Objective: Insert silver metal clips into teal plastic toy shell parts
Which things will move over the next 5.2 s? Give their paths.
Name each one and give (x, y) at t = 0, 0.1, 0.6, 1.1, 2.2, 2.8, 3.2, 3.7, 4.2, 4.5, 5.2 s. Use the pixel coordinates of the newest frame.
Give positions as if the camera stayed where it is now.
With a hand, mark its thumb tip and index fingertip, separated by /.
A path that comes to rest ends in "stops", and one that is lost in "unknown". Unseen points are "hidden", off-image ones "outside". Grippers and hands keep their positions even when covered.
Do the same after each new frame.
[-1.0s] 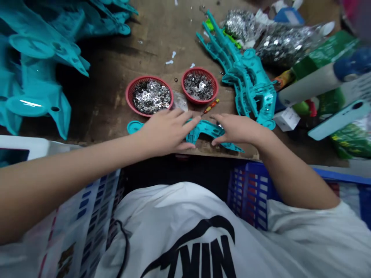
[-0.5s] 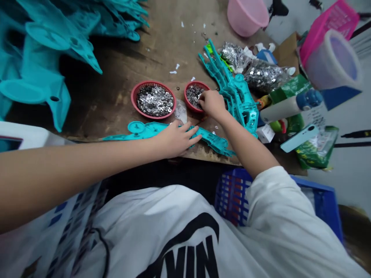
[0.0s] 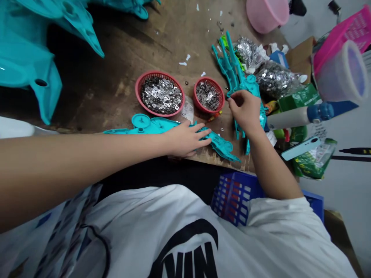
teal plastic toy shell: (187, 134) (187, 134) (192, 132) (194, 129) (194, 133) (189, 131) (190, 131) (190, 131) (196, 136) (196, 136) (190, 132)
silver metal clip: (228, 99) (233, 105) (232, 113) (214, 126) hidden hidden hidden hidden hidden hidden hidden
left hand: (194, 149)/(209, 141) (194, 149)/(209, 142) (192, 143)/(204, 133) (190, 144)/(202, 133) (202, 128)/(201, 120) (168, 96)/(155, 88) (172, 99)/(160, 93) (171, 97)/(160, 89) (199, 107)/(195, 105) (212, 126)/(207, 127) (188, 143)/(199, 129)
right hand: (227, 99)/(226, 99) (228, 104)/(229, 103) (226, 107)/(223, 105) (211, 127)/(209, 125) (211, 128)/(205, 127) (208, 131)/(209, 131) (210, 128)/(208, 121) (209, 127)/(209, 121) (214, 121)/(207, 104) (208, 122)/(194, 113) (213, 125)/(208, 122)

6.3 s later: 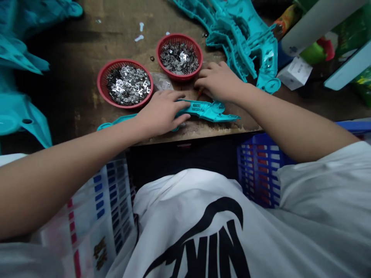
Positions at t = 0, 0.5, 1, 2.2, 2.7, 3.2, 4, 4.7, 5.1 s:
small red and yellow screwdriver: (200, 92) (200, 92) (200, 92) (209, 104) (207, 104) (204, 102) (205, 93) stops
right hand: (197, 93)/(195, 92) (194, 103)/(189, 105) (207, 89)/(201, 92) (208, 105)/(207, 107) (202, 106)/(204, 106) (205, 104)/(203, 105) (202, 105)/(196, 107) (206, 103)/(202, 105) unknown

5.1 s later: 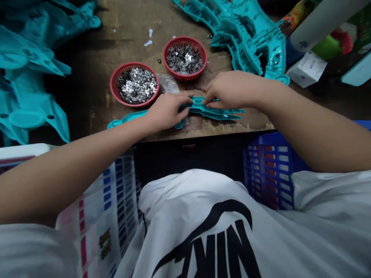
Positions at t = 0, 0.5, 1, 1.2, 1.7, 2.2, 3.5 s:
teal plastic toy shell: (185, 109) (175, 112) (173, 115) (175, 116) (181, 115) stops
left hand: (186, 110)/(193, 106) (160, 97)/(144, 96) (149, 130)/(140, 125) (152, 128)/(144, 125) (156, 103)/(143, 103) unknown

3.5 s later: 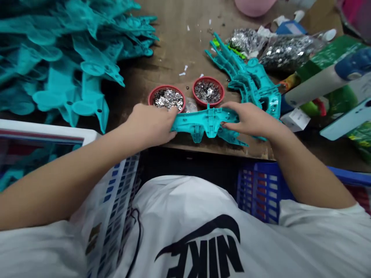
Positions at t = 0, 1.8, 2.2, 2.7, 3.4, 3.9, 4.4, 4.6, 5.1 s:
teal plastic toy shell: (211, 120) (199, 126) (199, 125) (198, 124) (199, 125) (201, 126) (199, 125) (198, 126) (195, 125)
silver metal clip: hidden hidden hidden hidden hidden (215, 90) (222, 106) (227, 116) (224, 122)
left hand: (172, 128)/(171, 116) (182, 130)/(185, 120) (182, 128)/(184, 120) (184, 129)/(184, 122) (186, 129)/(187, 121) (187, 130)/(186, 122) (185, 129)/(186, 121) (182, 131)/(182, 124) (178, 131)/(174, 125)
right hand: (219, 126)/(215, 110) (215, 91)/(211, 91) (214, 91)/(211, 93) (219, 88)/(215, 86) (219, 90)/(216, 91) (216, 90)/(216, 91) (218, 112)/(223, 111) (220, 119)/(225, 118) (218, 125)/(221, 123)

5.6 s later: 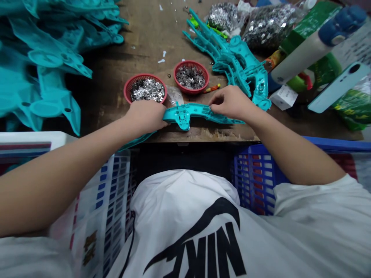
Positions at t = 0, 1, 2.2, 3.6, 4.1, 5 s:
left hand: (166, 123)/(159, 118) (169, 124)/(160, 118) (141, 90)/(142, 86) (179, 140)/(191, 114) (168, 129)/(191, 115) (168, 125)/(192, 115)
right hand: (208, 111)/(208, 108) (205, 113)/(206, 111) (208, 110)/(206, 110) (202, 105)/(196, 108) (203, 104)/(198, 109) (206, 107)/(199, 110)

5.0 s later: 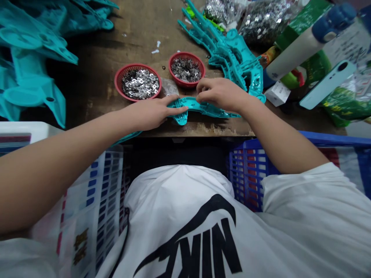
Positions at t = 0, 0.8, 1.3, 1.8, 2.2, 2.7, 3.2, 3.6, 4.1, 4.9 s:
teal plastic toy shell: (181, 109) (176, 113) (174, 117) (174, 112) (170, 112) (177, 110) stops
small red and yellow screwdriver: (207, 83) (207, 83) (209, 86) (207, 103) (203, 106) (202, 105) (201, 103) (200, 102) (202, 83) (200, 85)
left hand: (163, 119)/(187, 109) (165, 120)/(182, 102) (167, 123)/(185, 103) (168, 118)/(183, 97) (176, 129)/(182, 96) (186, 125)/(193, 98) (183, 122)/(192, 99) (181, 119)/(188, 94) (179, 119)/(190, 100) (179, 118)/(187, 98)
right hand: (202, 101)/(195, 104) (206, 124)/(199, 109) (210, 86)/(206, 84) (210, 104)/(205, 103) (208, 108)/(205, 110) (207, 108)/(204, 109) (208, 105)/(204, 108) (207, 103)/(204, 107) (191, 93)/(192, 81) (194, 96)/(192, 88)

